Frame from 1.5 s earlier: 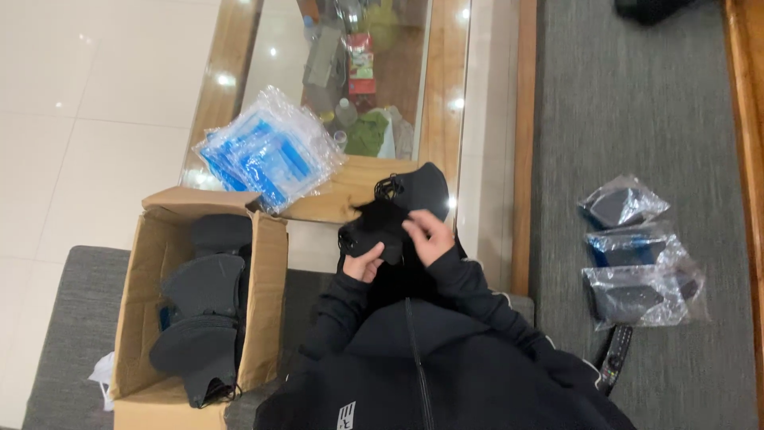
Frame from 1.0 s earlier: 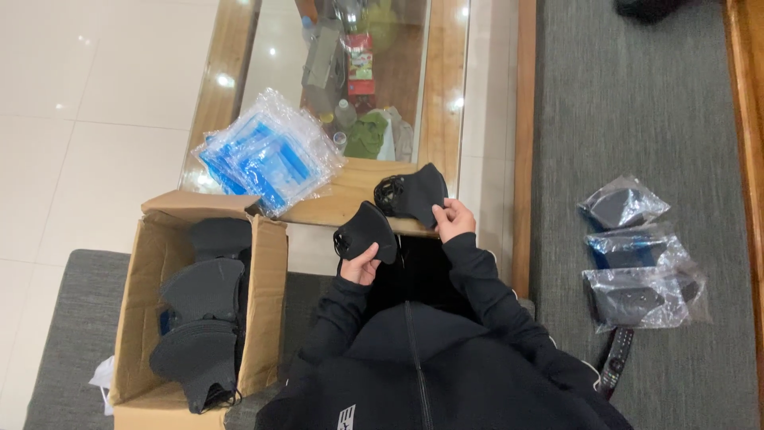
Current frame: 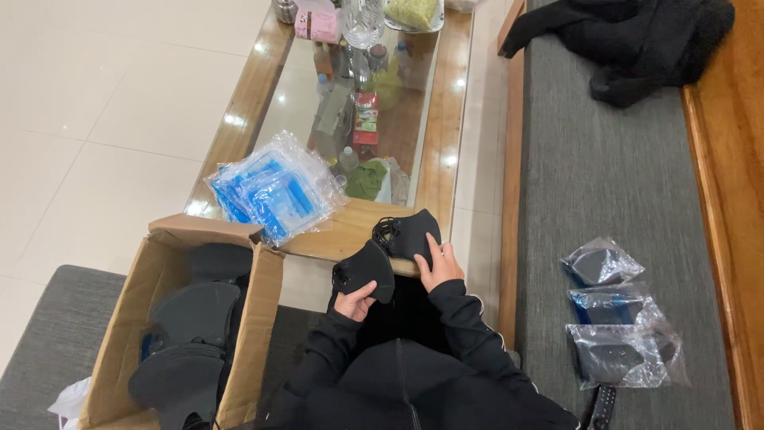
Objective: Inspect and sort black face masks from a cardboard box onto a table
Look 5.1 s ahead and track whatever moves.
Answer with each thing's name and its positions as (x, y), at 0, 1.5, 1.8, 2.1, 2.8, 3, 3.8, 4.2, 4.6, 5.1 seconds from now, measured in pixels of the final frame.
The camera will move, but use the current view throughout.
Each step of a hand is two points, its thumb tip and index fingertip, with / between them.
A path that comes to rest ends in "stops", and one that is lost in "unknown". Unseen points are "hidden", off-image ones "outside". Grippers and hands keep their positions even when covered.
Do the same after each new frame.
black face mask: hidden hidden hidden (368, 272) (379, 260) (405, 234) (415, 240) stops
left hand: (374, 282)/(370, 269) (387, 287)/(377, 270) (392, 290)/(381, 272) (386, 287)/(376, 272) (381, 285)/(370, 267) (374, 284)/(364, 267) (370, 283)/(366, 271) (373, 282)/(368, 268) stops
right hand: (417, 254)/(427, 234) (387, 267)/(385, 243) (386, 262)/(387, 253) (379, 272)/(385, 265) (394, 259)/(400, 249) (419, 243)/(420, 238) (432, 250)/(434, 248) (433, 245)/(441, 244) (433, 245)/(443, 243) (419, 249)/(424, 226)

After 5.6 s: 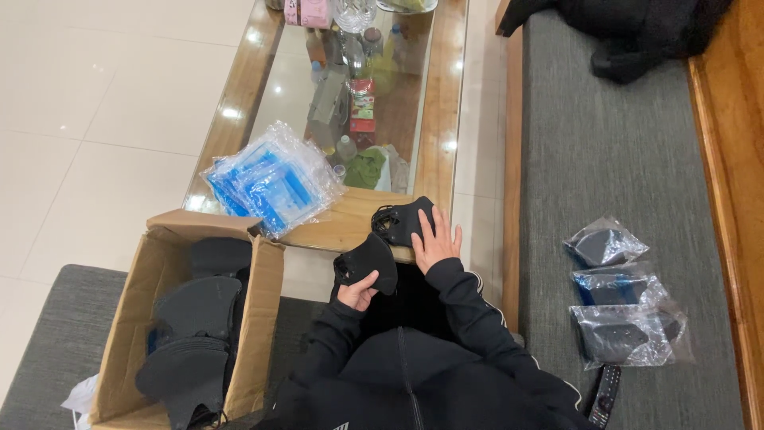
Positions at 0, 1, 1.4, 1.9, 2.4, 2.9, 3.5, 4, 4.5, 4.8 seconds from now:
black face mask: hidden hidden (370, 267) (374, 254) (372, 255) (373, 252) (412, 225) (412, 219) (415, 225) (415, 225)
right hand: (413, 233)/(419, 210) (384, 251)/(382, 235) (382, 253)/(379, 252) (383, 271)/(384, 261) (392, 268)/(387, 263) (394, 257)/(390, 251) (428, 240)/(436, 229) (426, 235)/(437, 212) (418, 240)/(425, 220) (418, 240)/(425, 220)

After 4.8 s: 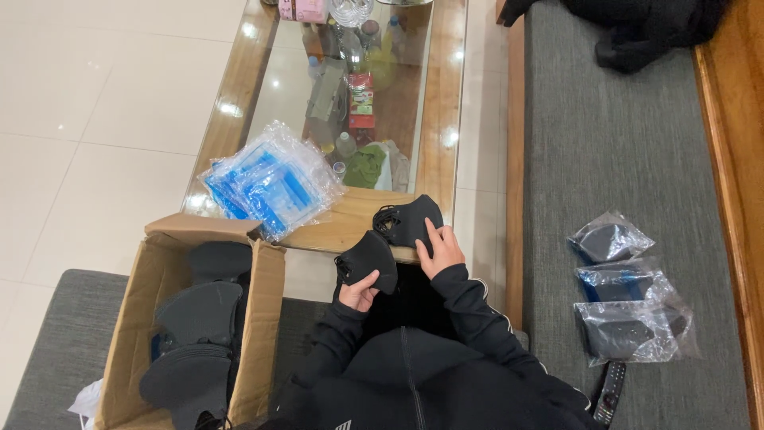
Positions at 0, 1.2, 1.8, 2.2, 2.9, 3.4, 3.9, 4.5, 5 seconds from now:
black face mask: hidden hidden hidden hidden (375, 257) (373, 259) (413, 228) stops
left hand: (376, 270)/(373, 257) (382, 276)/(374, 259) (390, 280)/(381, 262) (392, 281)/(382, 264) (382, 274)/(370, 257) (383, 273)/(371, 255) (372, 273)/(364, 257) (375, 273)/(370, 259) (381, 277)/(372, 260)
right hand: (419, 240)/(425, 219) (420, 242)/(426, 221) (388, 260)/(385, 235) (386, 256)/(383, 250) (385, 273)/(387, 260) (394, 264)/(391, 257) (430, 238)/(434, 232) (433, 236)/(442, 220) (433, 236)/(436, 220)

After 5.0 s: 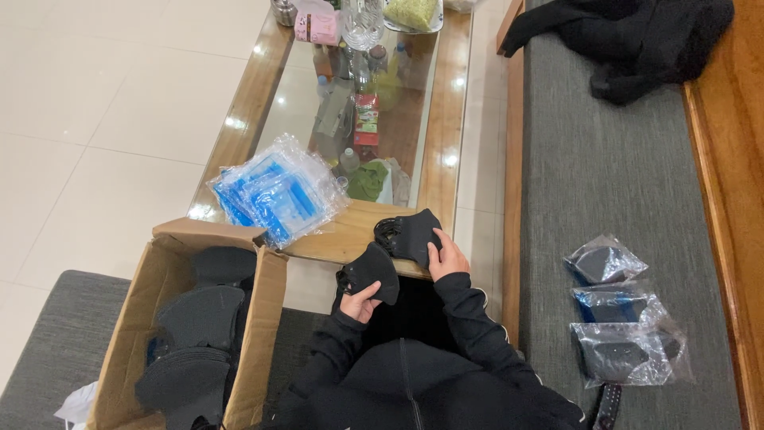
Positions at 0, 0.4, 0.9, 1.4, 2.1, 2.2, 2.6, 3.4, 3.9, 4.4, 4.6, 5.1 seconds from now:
black face mask: hidden hidden hidden hidden (374, 264) (374, 264) (376, 262) (412, 232) stops
left hand: (379, 282)/(371, 265) (384, 282)/(373, 265) (392, 282)/(383, 267) (393, 283)/(387, 273) (383, 280)/(377, 267) (386, 281)/(380, 269) (385, 283)/(376, 267) (378, 281)/(371, 267) (378, 281)/(371, 267) (381, 282)/(375, 271) stops
right hand: (431, 243)/(434, 228) (388, 275)/(396, 245) (394, 272)/(394, 246) (389, 264)/(386, 262) (391, 277)/(389, 267) (390, 275)/(391, 266) (391, 279)/(386, 271) (426, 249)/(435, 243) (429, 249)/(439, 240) (414, 251)/(424, 222) (411, 252)/(416, 227) (412, 253)/(416, 228)

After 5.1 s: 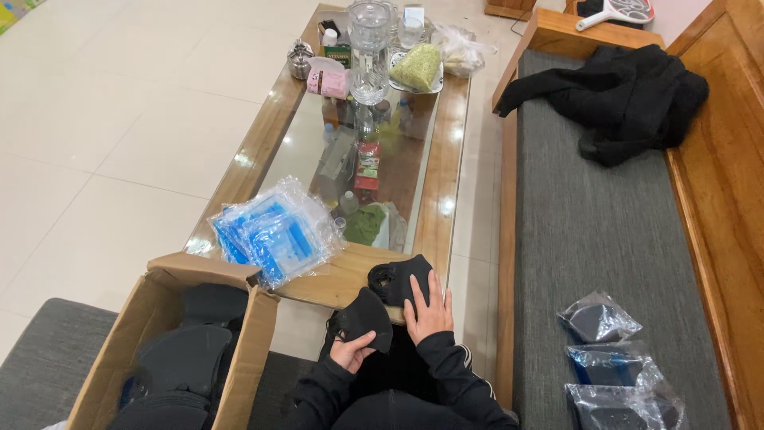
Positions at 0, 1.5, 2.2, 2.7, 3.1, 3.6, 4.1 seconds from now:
black face mask: hidden hidden hidden (363, 326) (369, 313) stops
right hand: (407, 301)/(412, 276) (373, 323)/(377, 293) (381, 314)/(377, 303) (374, 319)/(376, 312) (380, 330)/(379, 322) (381, 323)/(387, 323) (395, 308)/(391, 304)

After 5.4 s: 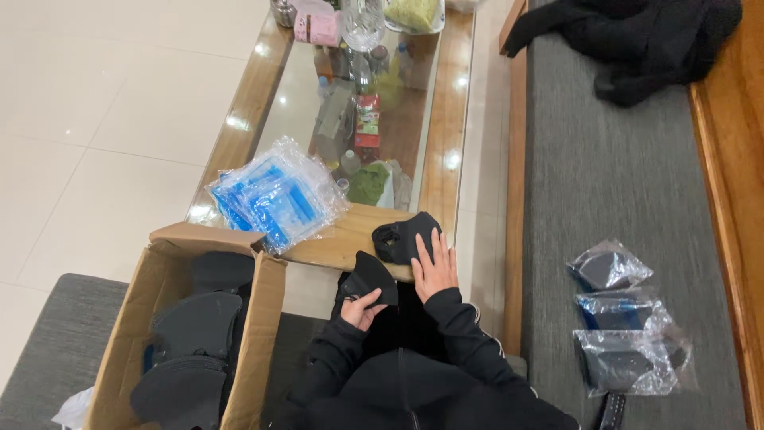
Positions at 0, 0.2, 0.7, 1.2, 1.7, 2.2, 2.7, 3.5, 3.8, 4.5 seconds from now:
black face mask: hidden hidden hidden hidden hidden hidden (376, 269) (373, 272) (403, 241) (413, 239)
left hand: (381, 287)/(379, 285) (382, 288)/(378, 290) (385, 289)/(381, 279) (387, 291)/(380, 278) (386, 291)/(379, 276) (389, 289)/(381, 290) (386, 287)/(380, 280) (390, 286)/(380, 281) (386, 286)/(367, 299) (386, 284)/(372, 294)
right hand: (414, 258)/(417, 234) (412, 260)/(416, 236) (411, 262)/(416, 237) (413, 262)/(418, 236) (382, 286)/(391, 254) (390, 280)/(391, 255) (386, 286)/(387, 278) (397, 276)/(393, 272) (421, 258)/(425, 254) (429, 257)/(442, 240)

